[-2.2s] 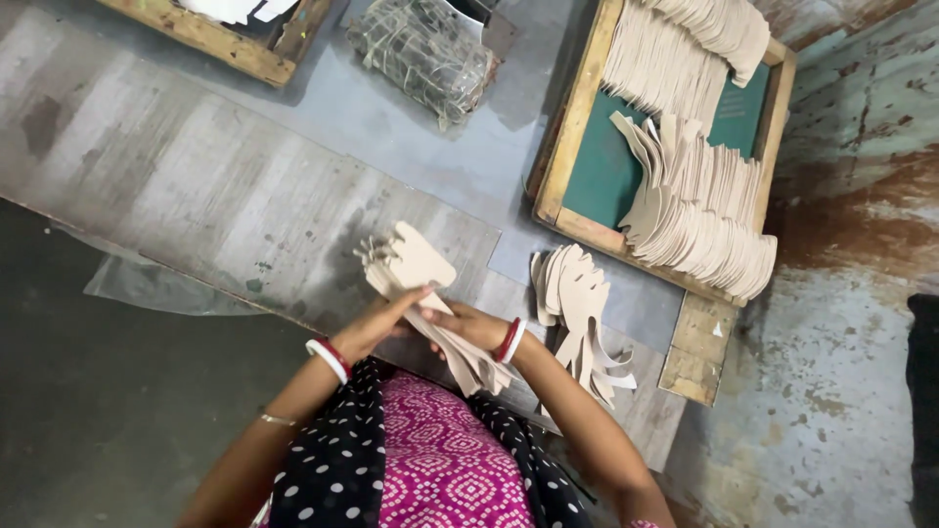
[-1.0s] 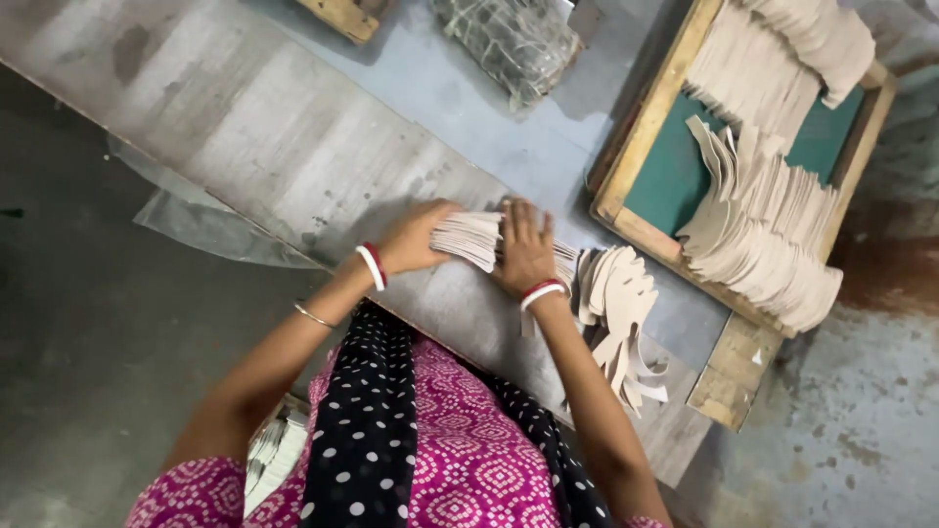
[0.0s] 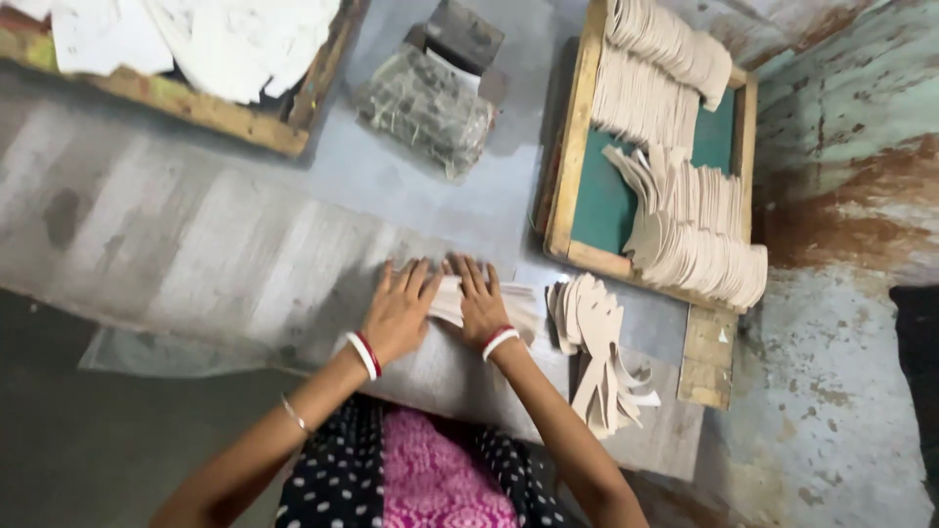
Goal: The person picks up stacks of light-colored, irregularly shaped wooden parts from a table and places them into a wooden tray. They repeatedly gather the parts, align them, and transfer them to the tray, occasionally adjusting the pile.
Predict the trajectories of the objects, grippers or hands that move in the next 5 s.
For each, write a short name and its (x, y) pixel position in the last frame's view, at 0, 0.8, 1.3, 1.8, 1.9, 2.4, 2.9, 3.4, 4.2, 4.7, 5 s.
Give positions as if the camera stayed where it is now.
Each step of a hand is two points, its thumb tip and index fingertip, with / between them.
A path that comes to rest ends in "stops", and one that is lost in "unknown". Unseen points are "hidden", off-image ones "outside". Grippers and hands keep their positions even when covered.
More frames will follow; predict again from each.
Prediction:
stack of beige cut-out parts: (467, 301) (689, 236) (784, 242) (818, 195) (804, 178) (732, 130) (711, 126) (706, 135) (710, 135) stops
left hand: (425, 323)/(438, 267) (680, 243)/(724, 204) (856, 187)/(843, 175) (698, 149)/(705, 139) (691, 147)/(693, 136) (685, 143)/(701, 114) (687, 143)/(726, 105) (701, 149)/(717, 145) (687, 159)/(719, 134) (699, 156)/(713, 149) (716, 151)/(730, 147)
right hand: (435, 319)/(451, 263) (669, 255)/(671, 222) (795, 234)/(768, 217) (823, 181)/(802, 173) (808, 164)/(788, 158) (723, 131)/(725, 141) (685, 143)/(701, 141) (673, 159)/(693, 144) (675, 186)/(700, 153) (675, 172)/(696, 151) (718, 188)/(719, 171)

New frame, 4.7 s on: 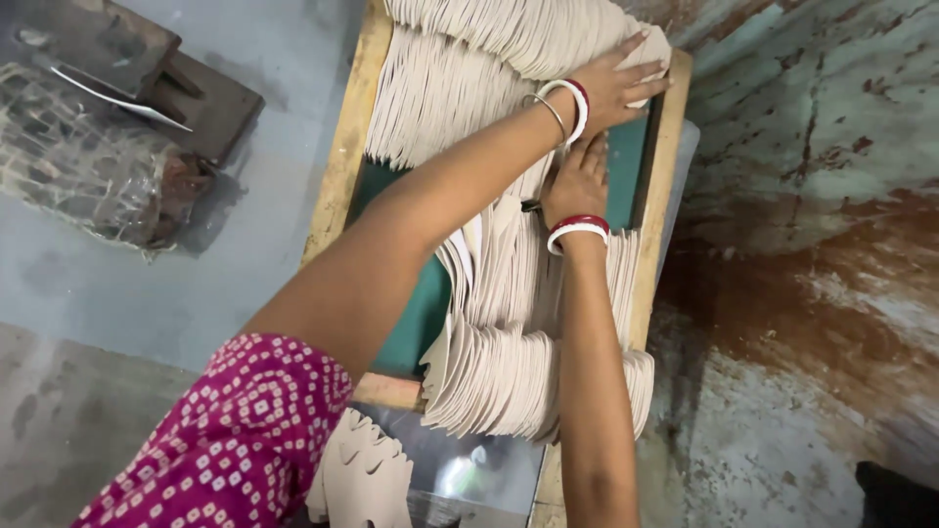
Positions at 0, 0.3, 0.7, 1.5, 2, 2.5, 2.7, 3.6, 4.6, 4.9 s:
stack of beige cut-out parts: (364, 477) (364, 477) (364, 477) (364, 477) (364, 477) (395, 501) (400, 495) outside outside outside
right hand: (556, 171)/(592, 133) (581, 235)/(589, 198) (676, 504)/(689, 478) outside outside/(482, 507) (391, 487)/(457, 455) (389, 487)/(431, 453) outside outside outside

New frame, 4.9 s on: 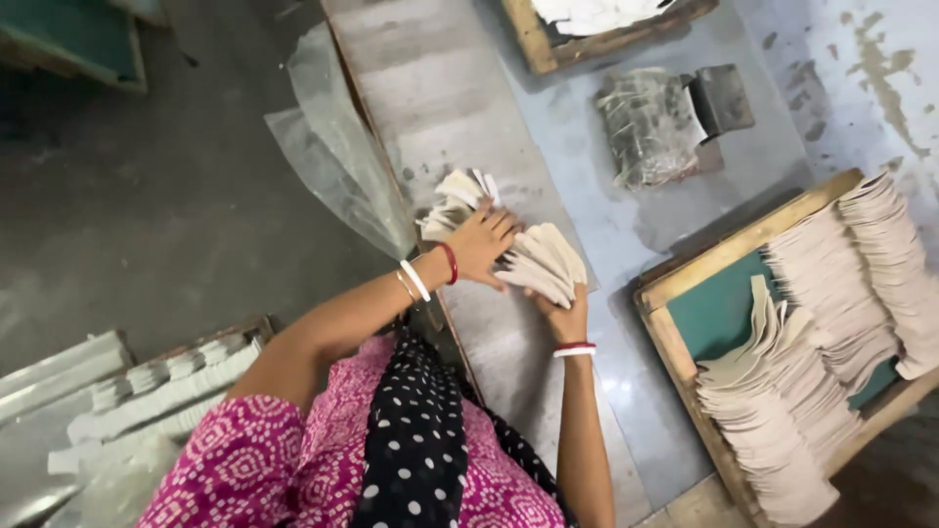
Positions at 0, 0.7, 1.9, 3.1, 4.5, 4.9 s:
stack of beige cut-out parts: (511, 246) (510, 246) (506, 236) (500, 261) (500, 249) (500, 264)
left hand: (506, 290)/(519, 228) (514, 279)/(522, 233) (507, 264)/(518, 214) (505, 298)/(507, 289) (498, 287)/(524, 242) (503, 311)/(529, 251)
right hand: (530, 291)/(544, 268) (555, 245)/(579, 220) (523, 269)/(552, 232) (526, 298)/(563, 263) (534, 300)/(547, 267) (525, 325)/(539, 286)

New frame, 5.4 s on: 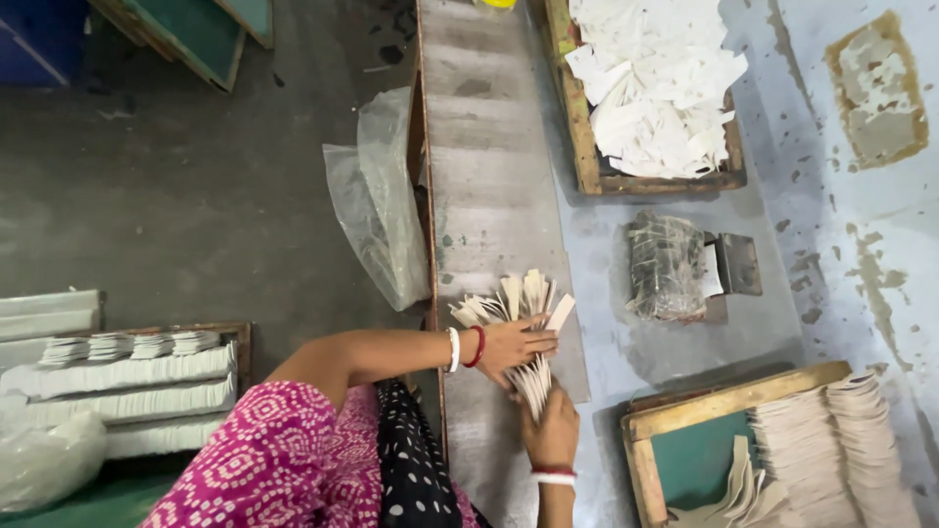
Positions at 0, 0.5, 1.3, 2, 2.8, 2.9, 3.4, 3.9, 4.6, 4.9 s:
stack of beige cut-out parts: (524, 342) (522, 337) (523, 341) (528, 355) (536, 322) (539, 320) (539, 313) stops
left hand: (510, 398)/(555, 345) (509, 390)/(536, 353) (518, 381)/(538, 346) (521, 390)/(542, 348) (515, 335)/(540, 307) (518, 331)/(546, 301) (518, 343)/(562, 298) (519, 320)/(529, 314) (525, 318)/(540, 307) (520, 317)/(532, 308)
right hand: (522, 401)/(551, 378) (525, 392)/(551, 364) (520, 378)/(567, 352) (530, 422)/(593, 396) (545, 362)/(572, 345) (546, 359)/(573, 343) (541, 350)/(577, 322) stops

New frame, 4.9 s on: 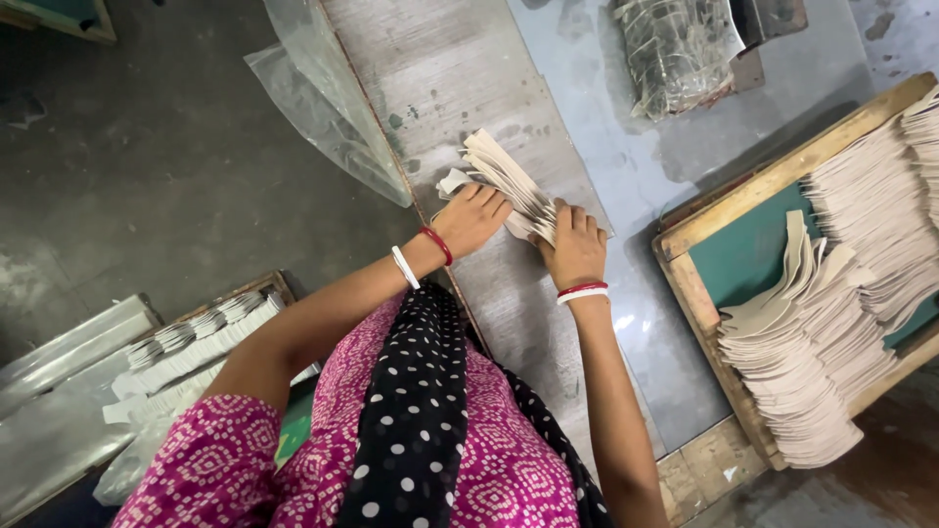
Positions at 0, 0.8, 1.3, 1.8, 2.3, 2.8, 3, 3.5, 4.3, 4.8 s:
left hand: (494, 218)/(505, 203) (492, 206)/(491, 196) (496, 236)/(512, 213) (497, 223)/(512, 202) (490, 220)/(516, 193) (493, 222)/(515, 192) (495, 219)/(513, 188) (495, 220)/(506, 188) (499, 175)/(508, 177) (502, 161)/(503, 165)

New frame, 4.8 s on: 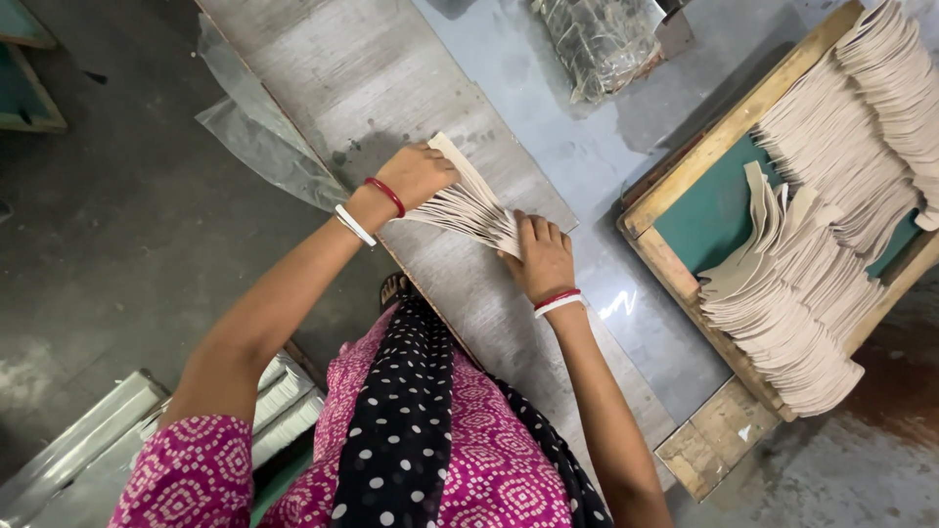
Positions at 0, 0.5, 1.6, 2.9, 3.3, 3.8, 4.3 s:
stack of beige cut-out parts: (469, 208) (476, 215) (482, 218) (518, 236) (735, 244) (767, 263) (762, 264)
left hand: (443, 180)/(446, 183) (460, 203)/(473, 188) (485, 233)/(479, 207) (495, 234)/(513, 205) (706, 221)/(745, 211) (740, 247)/(775, 246) (747, 242)/(767, 227)
right hand: (500, 253)/(517, 209) (501, 254)/(518, 211) (516, 253)/(526, 222) (534, 275)/(544, 259) (708, 277)/(751, 287) (757, 270)/(792, 295) (763, 289)/(803, 287)

